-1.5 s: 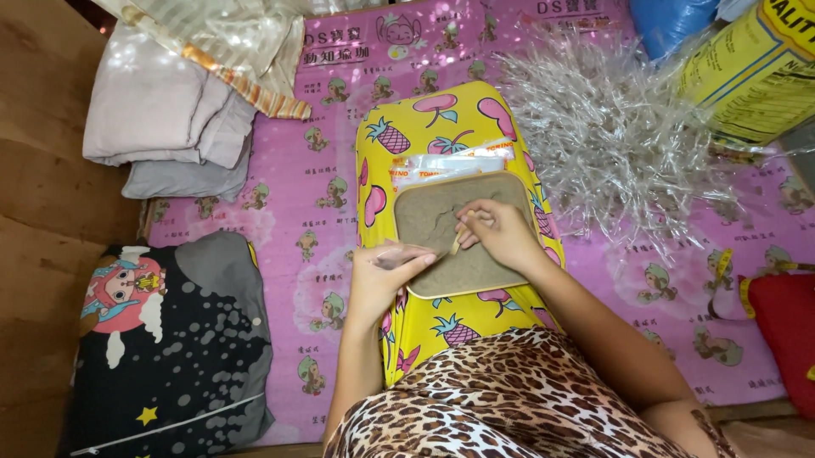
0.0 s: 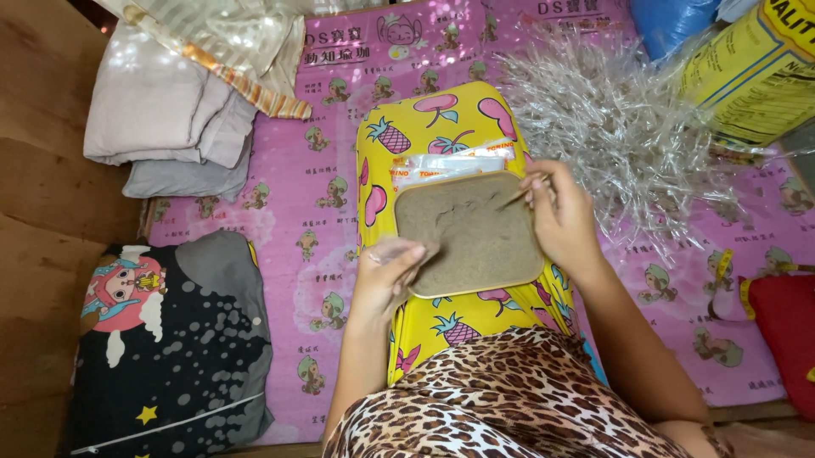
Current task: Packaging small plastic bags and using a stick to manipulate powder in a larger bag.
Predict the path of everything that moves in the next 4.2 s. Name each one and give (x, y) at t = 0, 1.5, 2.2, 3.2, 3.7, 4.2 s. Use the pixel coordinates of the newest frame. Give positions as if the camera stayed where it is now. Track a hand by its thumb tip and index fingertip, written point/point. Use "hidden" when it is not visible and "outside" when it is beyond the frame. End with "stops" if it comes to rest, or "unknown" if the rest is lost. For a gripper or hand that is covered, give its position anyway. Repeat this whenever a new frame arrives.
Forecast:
small clear plastic bag: (418, 263) (470, 259) (454, 241) (516, 239) (566, 190) hidden
left hand: (423, 252)/(422, 245) (466, 266)/(472, 263) (459, 243)/(482, 255) (485, 304)/(487, 281) (468, 268)/(467, 303) (443, 239)/(454, 238)
right hand: (538, 184)/(525, 171) (529, 216)/(500, 218) (478, 257)/(488, 253) (540, 187)/(543, 193) (559, 181)/(576, 161) (474, 260)/(474, 257)

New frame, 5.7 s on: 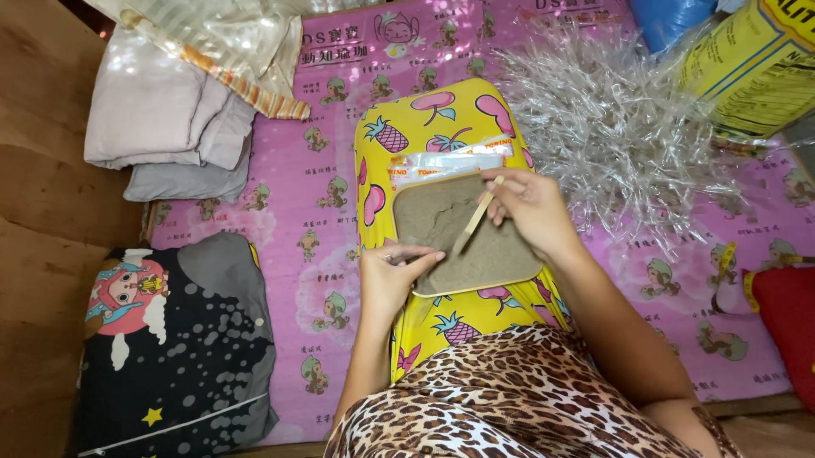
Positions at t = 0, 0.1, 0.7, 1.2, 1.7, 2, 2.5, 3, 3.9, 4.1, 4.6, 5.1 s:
wooden popsicle stick: (478, 214) (481, 205) (465, 232) (514, 197) (518, 191) stops
small clear plastic bag: (420, 262) (423, 262) (423, 264) (423, 264) (445, 284) (495, 265) (487, 269) (444, 252) (471, 254) (473, 255) (533, 230) hidden
left hand: (443, 255)/(435, 244) (447, 256)/(439, 244) (447, 256)/(444, 243) (428, 248)/(436, 241) (477, 305)/(473, 305) (481, 328)/(484, 324) (489, 295)/(499, 306) (453, 263)/(474, 265) (478, 273)/(471, 253) (478, 275)/(471, 249) (486, 300)/(487, 271) (470, 267)/(488, 260)
right hand: (492, 187)/(483, 173) (497, 175)/(491, 161) (488, 199)/(470, 186) (517, 192)/(508, 183) (452, 259)/(435, 261) (551, 173)/(528, 172) (496, 219)/(473, 221) (473, 273)/(488, 261) (489, 239)/(492, 234) (479, 266)/(471, 257) (580, 160)/(556, 170) (485, 245)/(478, 218)

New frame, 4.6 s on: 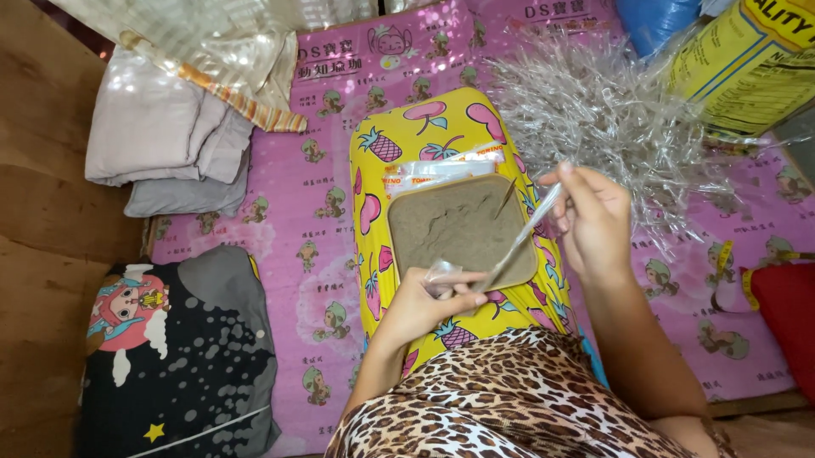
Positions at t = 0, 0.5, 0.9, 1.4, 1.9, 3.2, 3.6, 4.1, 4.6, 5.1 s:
wooden popsicle stick: (506, 197) (506, 197) (506, 197) (501, 196) (447, 244) (447, 246) (503, 203) stops
small clear plastic bag: hidden (444, 268) (436, 264) (403, 265) (412, 254) (422, 271) (418, 274) (416, 263) (501, 264) (492, 285)
left hand: (481, 304)/(481, 275) (465, 272)/(482, 265) (461, 267)/(461, 258) (415, 250)/(412, 243) (417, 255)/(418, 249) (445, 260)/(440, 248) (419, 259)/(424, 251) (461, 292)/(458, 264) (471, 333)/(478, 324) (499, 310)/(495, 328)
right hand: (568, 164)/(545, 174) (477, 250)/(470, 223) (460, 259)/(461, 257) (510, 194)/(501, 175) (452, 226)/(446, 225) (463, 234)/(447, 227) (521, 190)/(511, 187) (446, 275)/(434, 267) (570, 180)/(555, 180) (514, 228)/(505, 241)

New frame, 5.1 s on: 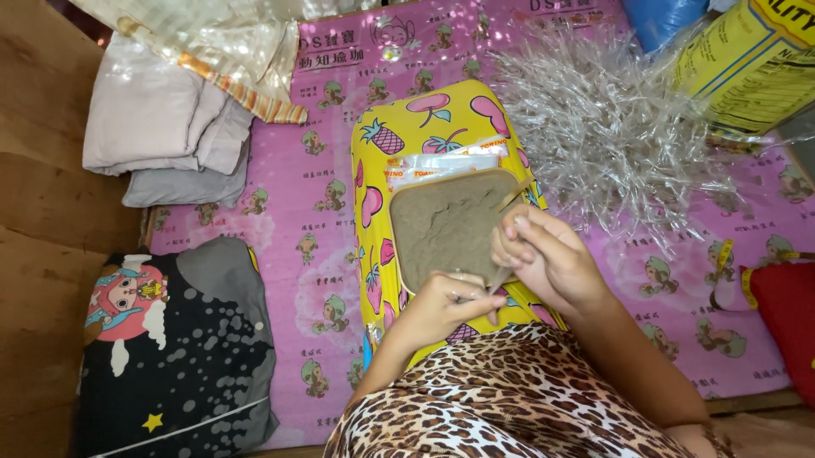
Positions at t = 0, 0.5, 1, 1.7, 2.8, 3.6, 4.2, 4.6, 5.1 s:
wooden popsicle stick: (513, 195) (513, 195) (513, 195) (513, 195) (453, 239) (452, 237) (481, 221) (480, 214) (462, 242)
small clear plastic bag: (497, 279) (456, 265) (458, 260) (551, 187) hidden hidden hidden hidden hidden
small clear plastic bag: hidden hidden hidden (424, 278) (392, 264) (396, 266) (420, 270) (426, 272) (432, 262)
left hand: (504, 304)/(499, 322) (476, 276)/(504, 274) (476, 274)/(475, 252) (458, 273)/(474, 273) (402, 249)/(405, 242) (407, 252)/(412, 243) (441, 269)/(434, 257) (448, 270)/(440, 254) (460, 254)/(455, 239)
right hand: (521, 221)/(511, 235) (471, 293)/(471, 275) (467, 261)/(487, 261) (600, 170)/(600, 166) (458, 225)/(451, 223) (465, 213)/(457, 211) (505, 187)/(495, 182) (505, 182)/(495, 176) (472, 228)/(458, 220)

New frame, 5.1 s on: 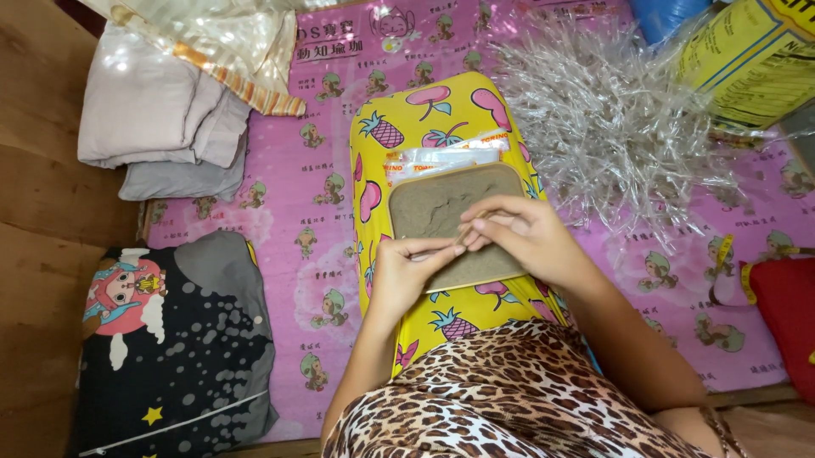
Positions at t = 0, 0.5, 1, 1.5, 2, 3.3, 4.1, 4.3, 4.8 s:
wooden popsicle stick: (463, 238) (514, 205) stops
small clear plastic bag: (433, 258) (434, 253) (461, 255) (513, 253) (504, 268) (489, 239) hidden hidden hidden
stack of narrow plastic bags: (443, 158) (443, 158) (443, 158) (443, 158) (443, 158) (443, 158) (443, 158) (434, 157) (448, 126)
clear wrapper with orange print: hidden hidden hidden hidden hidden hidden (440, 155) (438, 154) (444, 123)
left hand: (461, 251)/(456, 235) (439, 238)/(444, 231) (474, 283)/(461, 239) (481, 325)/(484, 321) (516, 309)/(517, 308) (484, 269)/(480, 242) (502, 314)/(515, 294) (505, 326)/(517, 308) (494, 304)/(509, 294)
right hand: (474, 224)/(459, 216) (524, 199)/(517, 196) (481, 236)/(462, 230) (593, 179)/(568, 172) (521, 234)/(494, 231) (510, 219)/(509, 215) (474, 144)/(468, 130) (464, 156)/(467, 154) (475, 128)/(475, 123)

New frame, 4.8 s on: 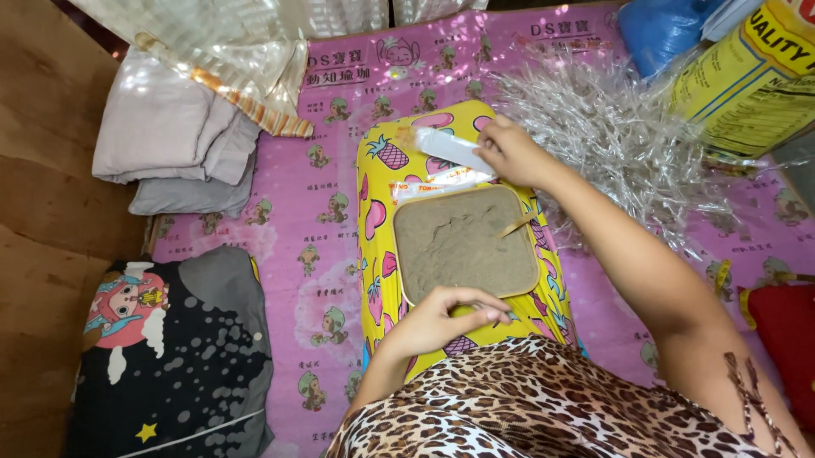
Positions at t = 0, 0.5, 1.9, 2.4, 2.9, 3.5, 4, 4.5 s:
stack of narrow plastic bags: (455, 149) (422, 238) (482, 236) (443, 254) (403, 251) (381, 244) (321, 248) (361, 246)
clear wrapper with orange print: (450, 146) (416, 235) (473, 235) (437, 255) (415, 260) (466, 277) (515, 250) (493, 243)
left hand: (498, 319)/(512, 309) (399, 222)/(414, 189) (492, 272)/(515, 262) (427, 230)/(454, 224) (361, 223)/(377, 218) (335, 224)/(350, 220) (283, 235)/(293, 232) (327, 225)/(340, 223)
right hand: (479, 151)/(479, 146) (458, 249)/(446, 246) (487, 286)/(474, 301) (465, 294)/(456, 306) (471, 303)/(465, 317) (519, 306)/(527, 328) (568, 257)/(576, 282) (510, 238)/(521, 267)

